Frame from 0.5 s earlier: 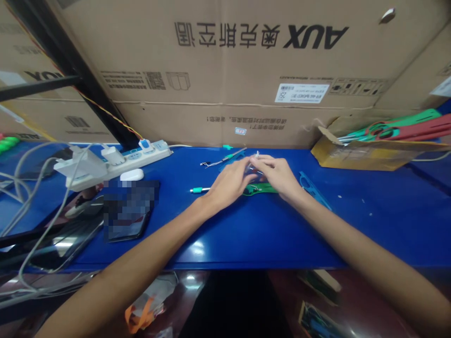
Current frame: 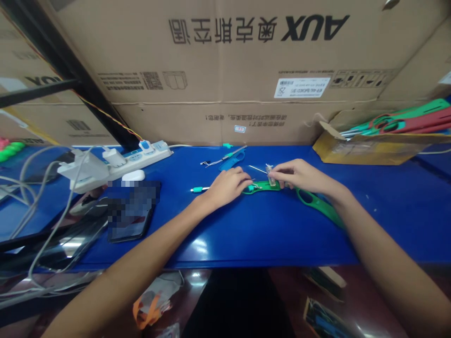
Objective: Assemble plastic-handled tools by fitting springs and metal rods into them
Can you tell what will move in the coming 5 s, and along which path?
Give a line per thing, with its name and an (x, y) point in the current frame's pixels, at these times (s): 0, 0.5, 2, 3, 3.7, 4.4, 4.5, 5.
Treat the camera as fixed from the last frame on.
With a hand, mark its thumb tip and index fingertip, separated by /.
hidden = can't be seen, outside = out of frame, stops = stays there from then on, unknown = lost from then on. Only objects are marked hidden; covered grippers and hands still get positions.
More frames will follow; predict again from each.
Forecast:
green lighter body with metal tube: (256, 187) (252, 190) (252, 190) (249, 190) stops
small clear fuel tank: (271, 176) (260, 175) (258, 183) (256, 184) (256, 183) (258, 183) (258, 183) (262, 181)
small green collar: (197, 190) (188, 194) (191, 192) (191, 192) (191, 194) stops
left hand: (252, 181)/(251, 182) (249, 182)/(248, 185) (250, 182)/(250, 185) (250, 184)/(251, 186) (249, 182)/(250, 185) (241, 199)/(243, 186) (240, 197)/(242, 189) (239, 197)/(239, 188)
right hand: (268, 176)/(274, 185) (263, 181)/(264, 184) (263, 183)/(260, 187) (260, 183)/(261, 193) (260, 183)/(263, 193) (259, 183)/(257, 185) stops

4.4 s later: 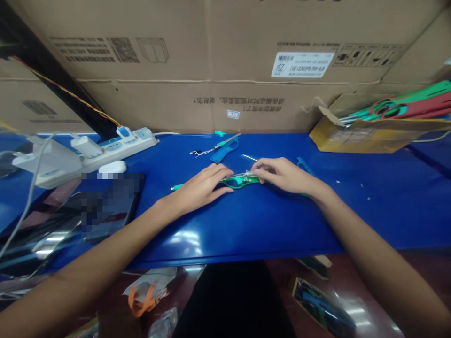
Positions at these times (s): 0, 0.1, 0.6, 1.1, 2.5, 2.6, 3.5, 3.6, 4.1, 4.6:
right hand: (254, 173)/(251, 175) (253, 174)/(251, 176) (254, 173)/(250, 174) (256, 175)/(249, 176) (264, 173)/(246, 176) (265, 173)/(246, 176) (265, 175)/(247, 179) (264, 175)/(247, 179) (265, 176)/(246, 180) (259, 177)/(248, 176)

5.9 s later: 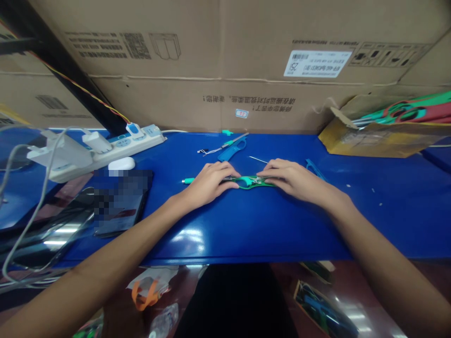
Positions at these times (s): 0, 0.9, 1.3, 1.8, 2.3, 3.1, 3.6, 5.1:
green plastic handle cover: hidden hidden (329, 199) (329, 199) (329, 199) (329, 199) (329, 200) (258, 186)
left hand: (240, 185)/(240, 180) (236, 183)/(236, 176) (235, 183)/(234, 178) (236, 182)/(234, 178) (236, 184)/(235, 179) (234, 180)/(233, 174) (238, 183)/(237, 174) (239, 184)/(241, 178)
right hand: (266, 180)/(254, 178) (260, 177)/(254, 176) (257, 181)/(252, 177) (250, 185)/(245, 176) (247, 184)/(245, 180) (250, 179)/(245, 174) (307, 182)/(318, 182) (254, 188)/(246, 180)

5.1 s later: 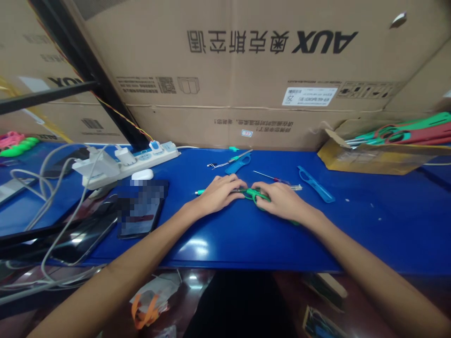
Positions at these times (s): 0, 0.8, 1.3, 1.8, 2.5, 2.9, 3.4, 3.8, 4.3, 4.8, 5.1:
green plastic handle cover: (262, 197) (282, 180) (259, 179) (251, 179) (249, 172) (253, 182) (255, 181) (255, 189) stops
left hand: (245, 195)/(247, 190) (243, 197)/(243, 196) (245, 189)/(247, 176) (242, 181)/(245, 175) (227, 165)/(230, 169) (230, 178)/(231, 176) (233, 181)/(232, 180) (232, 191)/(233, 189) stops
right hand: (258, 199)/(251, 191) (268, 170)/(262, 174) (261, 180)/(255, 173) (253, 188)/(247, 178) (262, 176)/(256, 181) (264, 185)/(259, 180) (263, 187)/(256, 177) (261, 194)/(253, 187) (262, 194)/(255, 187) (261, 197)/(257, 189) (263, 191)/(259, 187)

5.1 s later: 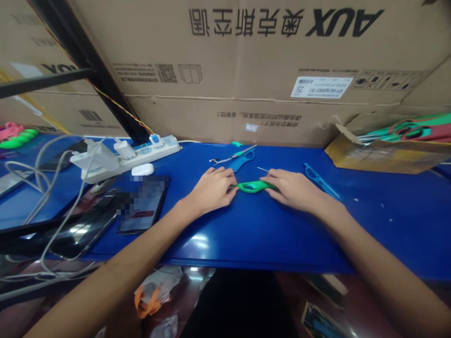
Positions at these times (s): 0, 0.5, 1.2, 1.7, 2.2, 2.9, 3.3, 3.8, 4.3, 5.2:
green lighter body with metal tube: (254, 188) (253, 183) (258, 188) (259, 188) (256, 164) (253, 174) (247, 176) (250, 177) (273, 170) (266, 191)
green plastic handle cover: (260, 185) (257, 182) (260, 186) (261, 185) (262, 160) (259, 171) (255, 173) (256, 175) (277, 170) (271, 189)
small green collar: hidden (195, 168) (200, 176) (199, 172) (186, 171) (185, 176) (182, 175) (181, 178) (205, 181) (248, 185)
left hand: (237, 188)/(235, 187) (237, 179)/(243, 175) (244, 183)/(251, 179) (246, 181)/(253, 178) (234, 167)/(233, 166) (245, 181)/(240, 166) (239, 178)/(233, 173) (243, 186)/(239, 174) (239, 175)/(239, 151) (248, 188)/(247, 181)
right hand: (267, 188)/(263, 184) (258, 186)/(261, 186) (264, 186)/(263, 187) (264, 187)/(262, 186) (272, 169)/(276, 164) (269, 165)/(275, 177) (262, 179)/(259, 171) (264, 180)/(255, 175) (268, 180)/(276, 179) (261, 197)/(274, 204)

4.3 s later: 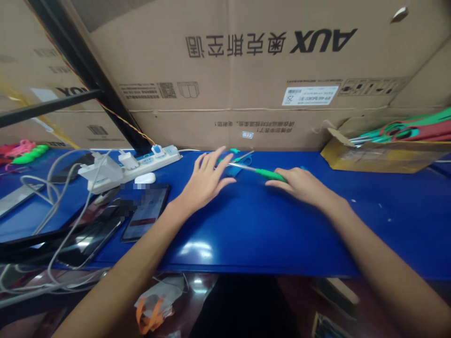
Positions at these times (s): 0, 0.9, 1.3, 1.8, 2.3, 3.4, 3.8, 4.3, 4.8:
green lighter body with metal tube: (269, 175) (262, 194) (263, 196) (264, 193) (254, 184) (249, 196) (253, 199) stops
green plastic handle cover: (274, 175) (268, 193) (269, 195) (269, 193) (262, 183) (257, 198) (260, 202) stops
small green collar: (205, 187) (246, 190) (250, 192) hidden hidden hidden hidden hidden hidden
left hand: (237, 181)/(236, 157) (246, 193)/(246, 186) (250, 195)/(248, 191) (248, 194)/(248, 192) (236, 183)/(238, 178) (246, 202)/(245, 190) (247, 203)/(250, 191) stops
right hand: (266, 184)/(274, 184) (258, 201)/(273, 208) (259, 203)/(271, 211) (257, 205)/(271, 211) (283, 163)/(280, 171) (271, 191)/(265, 181) unknown

